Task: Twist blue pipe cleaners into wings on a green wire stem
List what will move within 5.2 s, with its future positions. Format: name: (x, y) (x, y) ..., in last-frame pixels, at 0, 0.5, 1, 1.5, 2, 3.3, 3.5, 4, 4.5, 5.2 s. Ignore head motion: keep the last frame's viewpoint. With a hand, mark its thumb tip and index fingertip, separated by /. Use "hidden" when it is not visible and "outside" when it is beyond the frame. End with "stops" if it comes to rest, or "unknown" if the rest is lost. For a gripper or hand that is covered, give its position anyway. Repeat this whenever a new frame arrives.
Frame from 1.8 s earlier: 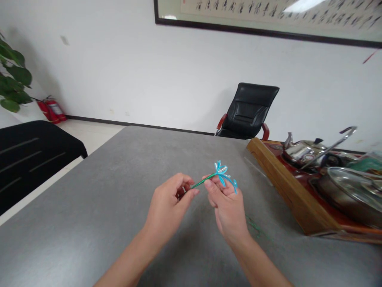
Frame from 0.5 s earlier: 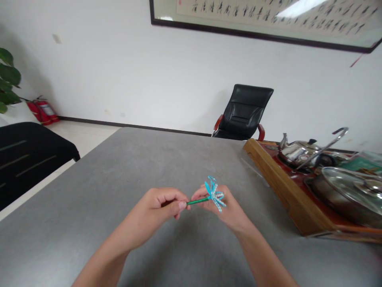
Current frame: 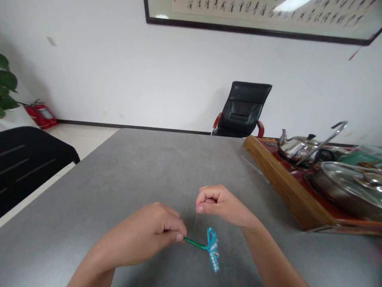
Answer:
blue beaded wings on green wire stem: (207, 248) (193, 178) (192, 175) (208, 195) (216, 244) (200, 181) (211, 196) (219, 239) (205, 215) (194, 175)
left hand: (183, 232)/(180, 256) (173, 189)/(178, 192) (173, 187)/(178, 192) (184, 202)/(189, 212) (189, 231)/(184, 252) (178, 193)/(183, 199) (184, 201)/(190, 210) (190, 225)/(186, 243) (179, 212)/(182, 226) (174, 189)/(179, 191)
right hand: (194, 208)/(199, 214) (195, 206)/(195, 215) (193, 201)/(193, 212) (193, 196)/(195, 204) (196, 206)/(199, 213) (192, 197)/(194, 208) (194, 197)/(195, 205) (196, 206)/(196, 212) (202, 204)/(203, 216) (198, 207)/(192, 214)

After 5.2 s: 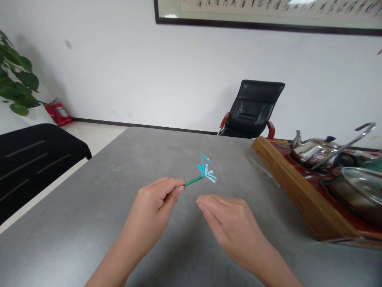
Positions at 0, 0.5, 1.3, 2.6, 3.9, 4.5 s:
blue beaded wings on green wire stem: (202, 175) (220, 206) (206, 194) (230, 240) (204, 177) (228, 244)
left hand: (182, 188)/(186, 190) (191, 206)/(193, 221) (184, 205)/(188, 215) (199, 227)/(194, 248) (184, 189)/(186, 198) (197, 229)/(192, 249)
right hand: (205, 208)/(199, 215) (200, 199)/(200, 209) (204, 206)/(203, 216) (207, 206)/(209, 212) (202, 202)/(203, 212) (204, 208)/(208, 213)

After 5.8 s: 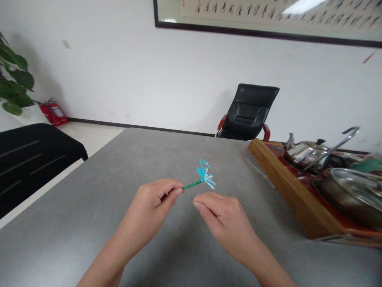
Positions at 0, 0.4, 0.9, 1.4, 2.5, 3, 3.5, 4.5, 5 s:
blue beaded wings on green wire stem: (202, 179) (218, 209) (211, 231) (199, 179) (214, 246) (198, 191) (199, 180) (205, 229) (196, 180)
left hand: (181, 191)/(185, 196) (191, 209)/(190, 223) (185, 221)/(183, 239) (180, 188)/(183, 195) (188, 229)/(184, 250) (179, 196)/(181, 207) (180, 190)/(181, 202) (181, 221)/(178, 238) (177, 190)/(181, 196)
right hand: (198, 205)/(195, 213) (198, 198)/(197, 209) (199, 209)/(200, 218) (199, 204)/(196, 213) (196, 214)/(201, 222) (199, 208)/(199, 218) (197, 201)/(193, 208) (194, 211)/(197, 220) (197, 204)/(194, 212)

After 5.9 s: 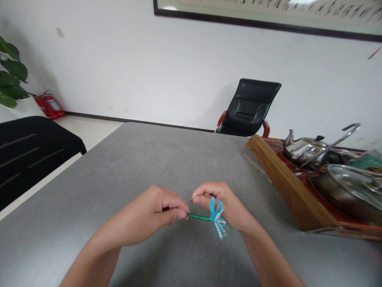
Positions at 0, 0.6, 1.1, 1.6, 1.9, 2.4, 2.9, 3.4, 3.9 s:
blue beaded wings on green wire stem: (212, 218) (189, 205) (194, 174) (210, 191) (221, 238) (206, 217) (198, 180) (202, 174) (217, 235)
left hand: (187, 214)/(185, 230) (177, 203)/(178, 217) (176, 184)/(179, 192) (185, 195)/(186, 208) (192, 225)/(184, 244) (182, 211)/(178, 226) (177, 187)/(182, 193) (181, 185)/(183, 194) (191, 222)/(183, 242)
right hand: (193, 199)/(194, 207) (195, 200)/(191, 207) (194, 200)/(190, 206) (192, 196)/(192, 204) (195, 206)/(197, 210) (196, 198)/(196, 208) (198, 202)/(193, 206) (196, 196)/(189, 200) (193, 203)/(193, 210)

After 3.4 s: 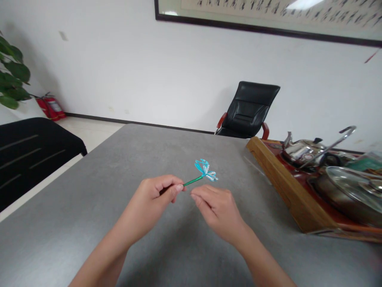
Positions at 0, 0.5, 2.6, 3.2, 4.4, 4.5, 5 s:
blue beaded wings on green wire stem: (202, 175) (216, 235) (200, 222) (195, 176) (196, 219) (192, 213) (192, 179)
left hand: (181, 186)/(183, 195) (191, 222)/(184, 242) (176, 213)/(173, 228) (177, 186)/(177, 196) (174, 211)/(171, 227) (172, 207)/(169, 223) (174, 187)/(176, 195)
right hand: (196, 197)/(190, 201) (193, 203)/(193, 211) (190, 205)/(192, 214) (192, 202)/(188, 210) (189, 202)/(190, 212) (189, 203)/(190, 212) (190, 204)/(188, 214)

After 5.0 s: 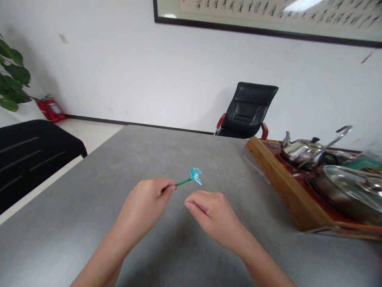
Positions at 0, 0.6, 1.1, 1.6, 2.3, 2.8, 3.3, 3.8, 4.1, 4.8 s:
blue beaded wings on green wire stem: (191, 179) (202, 182) (203, 232) (190, 212) (194, 174) (176, 155) (197, 162) (205, 169) (204, 169) (208, 170)
thin green thread: hidden (214, 222) hidden hidden hidden (234, 231) (250, 242) (278, 261) stops
left hand: (174, 187)/(176, 195) (181, 192)/(179, 204) (178, 222)/(175, 238) (169, 204)/(166, 220) (175, 185)/(181, 182) (160, 170)/(164, 167) (177, 174)/(183, 172) (188, 180)/(194, 183) (187, 180)/(188, 186) (189, 183)/(190, 184)
right hand: (189, 203)/(187, 213) (188, 196)/(190, 204) (188, 202)/(188, 207) (187, 205)/(185, 212) (188, 199)/(187, 207) (240, 221)/(238, 231) (230, 205)/(225, 186) (196, 175)/(194, 180) (193, 175)/(194, 186) (197, 178)/(196, 186)

